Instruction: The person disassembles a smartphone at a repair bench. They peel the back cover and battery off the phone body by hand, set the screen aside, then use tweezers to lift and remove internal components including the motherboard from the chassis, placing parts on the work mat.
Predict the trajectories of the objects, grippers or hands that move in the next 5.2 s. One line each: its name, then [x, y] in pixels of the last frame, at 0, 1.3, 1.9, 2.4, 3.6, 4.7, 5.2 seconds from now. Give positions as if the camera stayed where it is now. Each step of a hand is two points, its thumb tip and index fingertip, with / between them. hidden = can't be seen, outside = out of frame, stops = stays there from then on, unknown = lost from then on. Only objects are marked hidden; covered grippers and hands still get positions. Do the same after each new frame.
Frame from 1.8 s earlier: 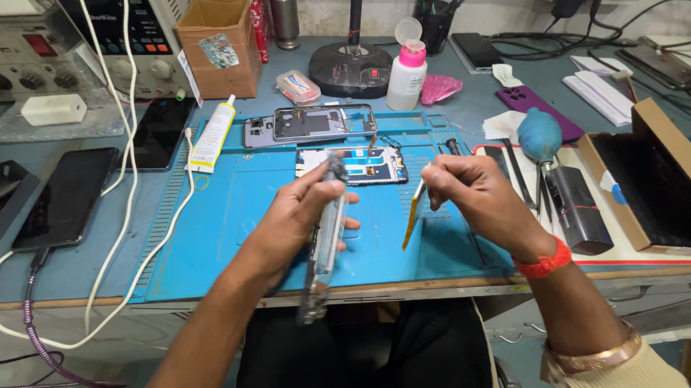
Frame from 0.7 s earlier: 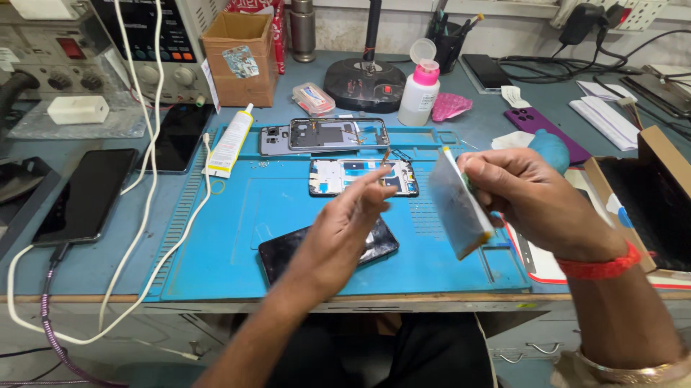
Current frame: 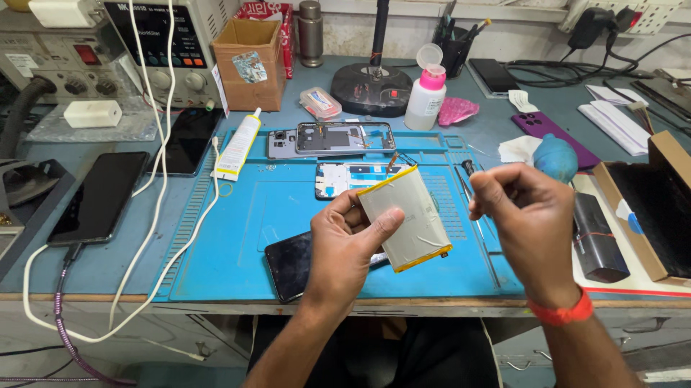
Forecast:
silver phone battery with yellow edges: [403, 219] [387, 289] outside outside outside outside [524, 247]
flat cardboard box with black foam lining: [655, 213] [655, 213] [655, 213] [680, 207] [638, 180] stops
left hand: [397, 213]/[391, 196] [394, 274]/[417, 249] [282, 266]/[318, 252] [261, 227]/[304, 230] [326, 240]/[356, 240] [324, 277]/[338, 249] [453, 245]/[455, 222]
right hand: [474, 181]/[466, 189] [412, 285]/[397, 284] outside outside outside outside [561, 257]/[549, 256]

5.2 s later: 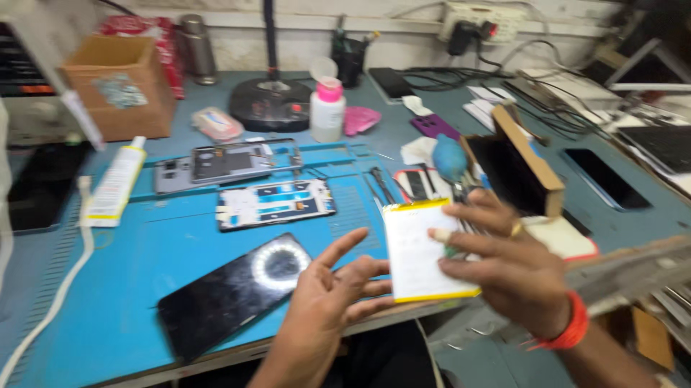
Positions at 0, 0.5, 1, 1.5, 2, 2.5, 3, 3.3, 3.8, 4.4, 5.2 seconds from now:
phone body with cracked screen and exposed motherboard: [235, 295] [235, 295] [235, 295] [249, 279] [252, 249] [261, 263] [280, 268] [286, 274] [294, 282] [290, 286] [287, 281]
silver phone battery with yellow edges: [429, 251] [352, 233] [407, 142] [345, 155] stops
left hand: [364, 262]/[367, 235] [334, 251]/[326, 217] [291, 285]/[275, 217] [274, 315]/[256, 221] [257, 246]/[254, 203] [218, 231]/[279, 220] [197, 234]/[254, 232] [228, 275]/[217, 222] [272, 304]/[256, 237] [264, 336]/[265, 239] [257, 331]/[244, 234]
right hand: [459, 257]/[447, 258] [372, 232]/[353, 230] [414, 132]/[408, 127] [352, 150]/[359, 135] [343, 147]/[339, 139] [310, 221]/[306, 191] [337, 213]/[323, 194] [341, 256]/[337, 209] [363, 266]/[357, 235] [439, 249]/[446, 237] [341, 247]/[330, 214]

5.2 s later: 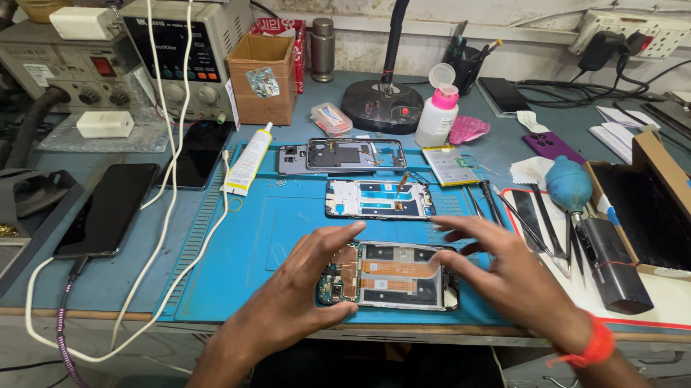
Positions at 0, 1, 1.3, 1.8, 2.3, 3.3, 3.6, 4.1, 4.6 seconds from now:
phone body with cracked screen and exposed motherboard: [388, 276] [384, 269] [384, 240] [340, 259] [340, 260] [301, 258] [305, 259] [308, 259] [311, 258]
screen assembly with white and blue backing: [380, 199] [380, 199] [380, 199] [380, 199] [381, 210] [656, 171] [651, 186] [633, 197] [641, 205]
flat cardboard box with black foam lining: [645, 207] [645, 207] [645, 207] [645, 207] [645, 207] [645, 207] [645, 207] [689, 205] outside
left hand: [354, 314]/[361, 224] [349, 301]/[340, 219] [343, 246]/[289, 186] [295, 222]/[278, 200] [295, 224]/[279, 204] [272, 221]/[261, 209] [272, 226]/[260, 212] stops
right hand: [444, 255]/[437, 221] [424, 253]/[415, 241] [424, 247]/[419, 234] [411, 239]/[411, 207] [397, 252]/[404, 207] [646, 205]/[667, 179] [647, 212]/[676, 186] [631, 218]/[662, 204] [618, 235]/[644, 217]

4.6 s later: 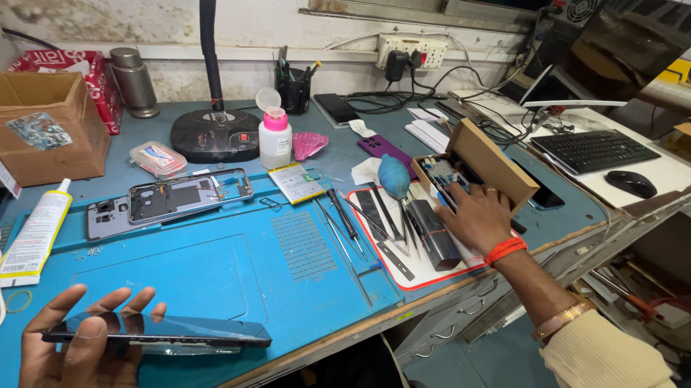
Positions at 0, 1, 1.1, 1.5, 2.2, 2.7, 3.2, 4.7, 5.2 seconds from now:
phone body with cracked screen and exposed motherboard: [159, 333] [169, 330] [169, 332] [184, 333] [214, 312] [239, 292] stops
screen assembly with white and blue backing: [447, 183] [447, 193] [447, 192] [453, 193] [452, 200] stops
flat cardboard box with black foam lining: [476, 177] [475, 191] [475, 192] [480, 192] [451, 196] stops
left hand: [93, 312]/[74, 298] [100, 310]/[87, 294] [100, 310]/[86, 293] [110, 317]/[93, 291] [167, 352]/[96, 260] [209, 356]/[167, 255] [204, 358]/[162, 263] [199, 360]/[162, 271] [200, 360]/[164, 269]
right hand: [440, 209]/[452, 191] [453, 214]/[451, 203] [451, 211]/[450, 201] [453, 197]/[459, 176] [272, 343]/[251, 238] [289, 317]/[275, 224] [288, 319]/[280, 216] [290, 301]/[280, 222] [299, 263]/[286, 236]

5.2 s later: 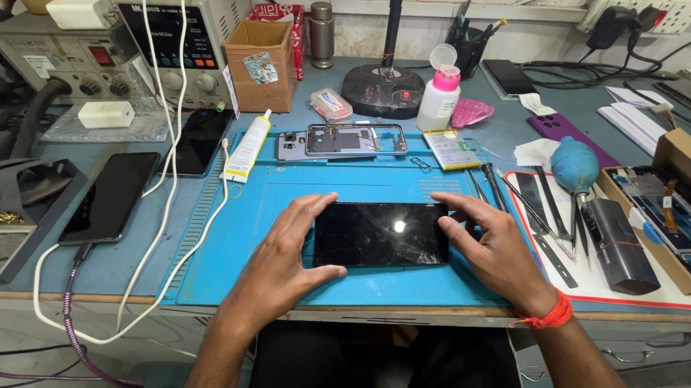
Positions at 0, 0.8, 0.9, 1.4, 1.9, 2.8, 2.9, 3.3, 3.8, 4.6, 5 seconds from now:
phone body with cracked screen and exposed motherboard: [381, 234] [377, 229] [378, 236] [379, 246] [376, 250] [374, 251] [374, 251] [374, 251] [367, 247] [349, 258] [354, 278]
left hand: [343, 276]/[334, 193] [324, 240]/[318, 197] [328, 249]/[322, 194] [353, 291]/[339, 191] [337, 288]/[339, 197] [334, 287]/[341, 206] [334, 287]/[341, 206] [335, 288]/[342, 206] [337, 283]/[329, 209] [296, 183]/[341, 169] [321, 193]/[371, 188]
right hand: [441, 226]/[434, 197] [445, 244]/[445, 228] [442, 254]/[446, 238] [431, 271]/[433, 249] [418, 291]/[418, 250] [442, 228]/[442, 199] [445, 226]/[446, 199] [442, 229]/[443, 202] [438, 231]/[435, 210] [481, 201]/[497, 200] [489, 210]/[507, 208]

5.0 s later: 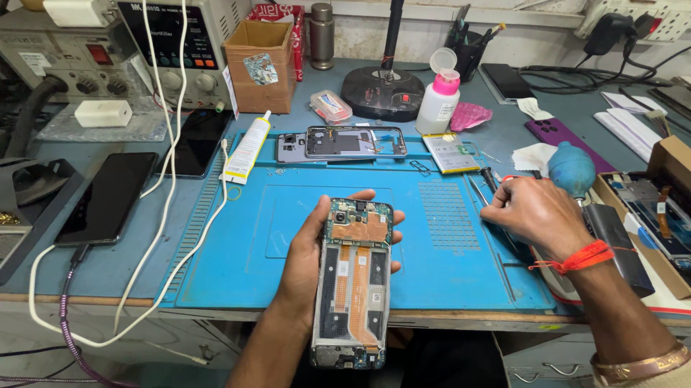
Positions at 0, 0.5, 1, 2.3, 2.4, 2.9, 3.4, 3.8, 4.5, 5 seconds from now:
phone body with cracked screen and exposed motherboard: [354, 283] [359, 285] [359, 287] [356, 289] [356, 289] [356, 289] [358, 291] stops
silver metal tweezers: [483, 200] [518, 185] hidden [428, 203] [430, 203] [429, 205] [433, 216] [431, 218] [435, 219] [428, 214]
left hand: [322, 197]/[371, 193] [332, 202]/[383, 198] [332, 203]/[383, 200] [322, 201]/[375, 196] [323, 202]/[375, 197] [324, 202]/[376, 198] [327, 205]/[380, 201] stops
right hand: [486, 214]/[504, 213] [516, 185]/[512, 167] [457, 211]/[459, 203] [456, 218]/[451, 208] [455, 218]/[451, 209] [453, 221]/[451, 211] [461, 233]/[458, 225] [467, 235]/[466, 223] [450, 237]/[456, 225] [450, 226]/[447, 218]

